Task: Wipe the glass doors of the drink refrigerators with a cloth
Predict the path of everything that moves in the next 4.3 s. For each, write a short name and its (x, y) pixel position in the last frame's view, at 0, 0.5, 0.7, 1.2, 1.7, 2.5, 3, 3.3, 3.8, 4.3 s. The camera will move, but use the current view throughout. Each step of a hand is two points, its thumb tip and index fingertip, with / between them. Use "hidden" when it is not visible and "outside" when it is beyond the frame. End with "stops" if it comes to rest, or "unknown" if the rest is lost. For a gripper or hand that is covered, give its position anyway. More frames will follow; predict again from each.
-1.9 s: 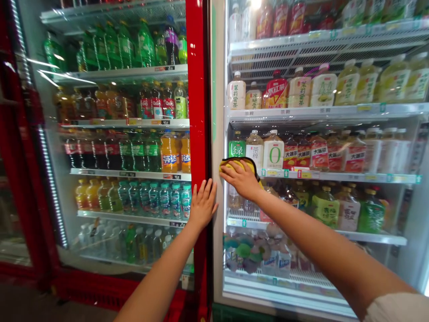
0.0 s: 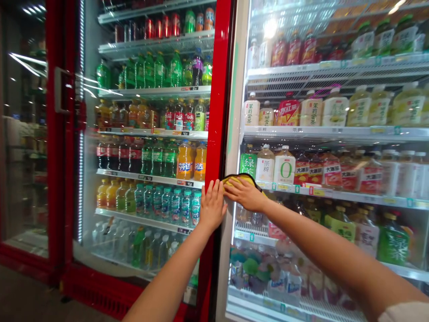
yellow cloth with black trim: (240, 185) (244, 184) (248, 166) (276, 171) (311, 179) (332, 174) (363, 180) (354, 198) (373, 194) (405, 208)
left hand: (227, 202)/(223, 181) (225, 199)/(221, 178) (230, 197)/(225, 177) (240, 196)/(239, 176) (262, 197)/(260, 175) (290, 201)/(289, 178) (311, 206)/(315, 183) (315, 210)/(319, 185) (326, 210)/(332, 185) (340, 216)/(351, 195)
right hand: (232, 192)/(223, 187) (236, 192)/(226, 187) (239, 178)/(230, 169) (265, 184)/(255, 173) (296, 187)/(286, 174) (321, 185)/(312, 170) (352, 190)/(342, 173) (353, 208)/(335, 190) (367, 203)/(353, 183) (392, 213)/(382, 192)

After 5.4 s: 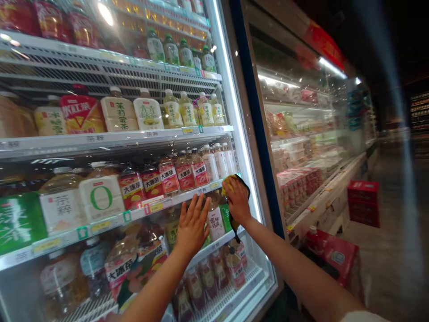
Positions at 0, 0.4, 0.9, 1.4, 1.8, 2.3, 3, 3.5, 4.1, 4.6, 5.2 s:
yellow cloth with black trim: (235, 189) (253, 174) (251, 159) (257, 176) (248, 202) (246, 162) (226, 166) (216, 159) (204, 162) (199, 171) (187, 178)
left hand: (210, 223)/(210, 199) (220, 215)/(223, 193) (222, 215)/(223, 194) (222, 215)/(223, 194) (222, 216)/(224, 194) (214, 216)/(222, 196) (191, 209)/(191, 182) (179, 214)/(174, 184) (164, 223)/(156, 192) (142, 234)/(131, 201) (105, 252)/(85, 216)
right hand: (233, 194)/(225, 180) (247, 176)/(246, 165) (248, 157)/(248, 146) (252, 177)/(251, 167) (242, 206)/(234, 198) (240, 165)/(237, 154) (222, 173)/(214, 162) (212, 167)/(207, 150) (193, 169)/(191, 155) (189, 179)/(182, 168) (181, 191)/(167, 179)

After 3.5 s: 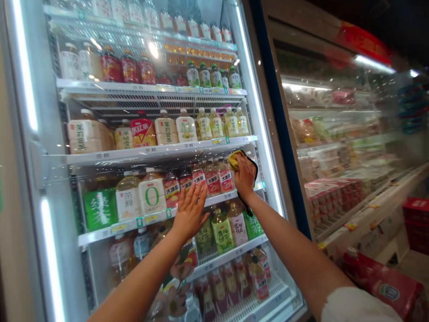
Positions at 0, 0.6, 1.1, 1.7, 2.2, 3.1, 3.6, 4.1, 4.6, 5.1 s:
yellow cloth with black trim: (242, 165) (232, 169) (227, 176) (217, 183) (184, 206) (165, 188) (145, 219) (105, 239) (68, 234) (39, 201)
left hand: (210, 213)/(207, 187) (198, 220)/(193, 192) (182, 226)/(175, 198) (157, 236)/(147, 206) (146, 241)/(135, 212) (94, 257)/(78, 229) (73, 274)/(65, 243) (53, 291)/(44, 257) (29, 316)/(3, 283) outside/(7, 290)
right hand: (239, 173)/(234, 158) (222, 174)/(221, 162) (219, 183)/(213, 173) (212, 193)/(201, 182) (178, 217)/(164, 212) (155, 199)/(143, 187) (133, 231)/(114, 231) (86, 259)/(60, 260) (36, 255)/(19, 249) (1, 222)/outside

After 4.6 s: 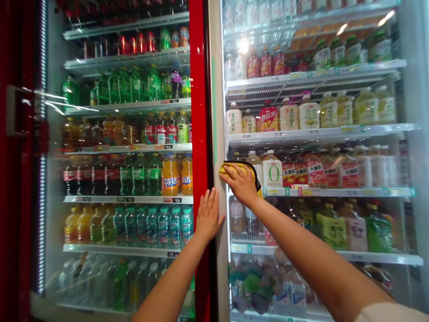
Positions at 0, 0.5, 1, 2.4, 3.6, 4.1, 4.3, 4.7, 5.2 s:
yellow cloth with black trim: (239, 174) (228, 151) (234, 195) (252, 156) (300, 151) (322, 136) (323, 157) (352, 140) (354, 134)
left hand: (222, 213)/(218, 191) (221, 217)/(217, 195) (219, 232)/(213, 207) (231, 194)/(227, 173) (260, 186)/(260, 165) (285, 185)/(284, 163) (291, 185)/(289, 163) (309, 183)/(311, 163) (319, 183)/(319, 160)
right hand: (227, 181)/(220, 176) (217, 158)/(210, 155) (225, 204)/(215, 200) (241, 163)/(232, 153) (287, 158)/(280, 145) (309, 145)/(301, 131) (313, 164)/(303, 151) (340, 149)/(331, 135) (344, 143)/(333, 129)

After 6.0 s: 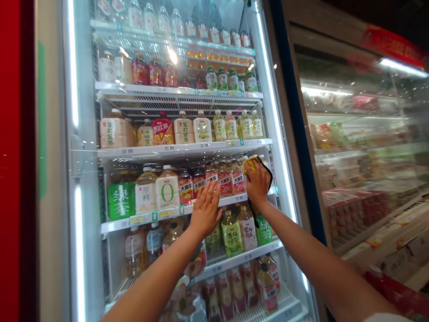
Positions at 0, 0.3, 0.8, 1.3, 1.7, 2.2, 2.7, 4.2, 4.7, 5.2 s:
yellow cloth with black trim: (256, 172) (250, 158) (261, 166) (281, 167) (291, 168) (288, 178) (280, 170) (289, 150) (274, 142) (260, 139)
left hand: (222, 209)/(220, 186) (230, 206)/(229, 182) (244, 202)/(246, 180) (255, 201)/(256, 179) (256, 200)/(257, 179) (258, 200)/(259, 179) (261, 186)/(264, 170) (259, 162)/(266, 149) (246, 160)/(254, 147) (236, 162)/(243, 146)
right hand: (248, 175)/(244, 162) (245, 166)/(237, 152) (257, 172)/(249, 159) (275, 168)/(273, 156) (287, 165)/(286, 154) (283, 177)/(280, 165) (276, 171)/(276, 162) (287, 151)/(287, 146) (270, 146)/(262, 141) (257, 144)/(249, 138)

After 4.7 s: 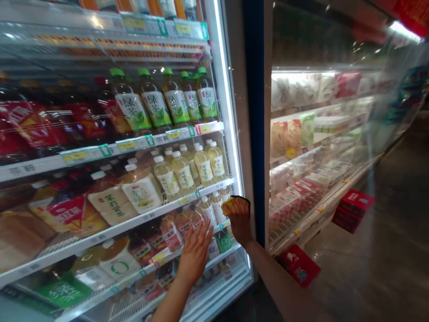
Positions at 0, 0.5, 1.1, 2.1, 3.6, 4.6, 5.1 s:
yellow cloth with black trim: (236, 207) (221, 210) (215, 227) (193, 227) (170, 270) (91, 321) outside
left hand: (206, 247)/(214, 228) (194, 255)/(202, 233) (181, 268)/(186, 240) (148, 302)/(151, 266) outside/(88, 314) outside outside
right hand: (232, 213)/(224, 205) (217, 218)/(209, 210) (212, 236)/(199, 231) (186, 241)/(174, 232) (167, 282)/(145, 282) outside outside

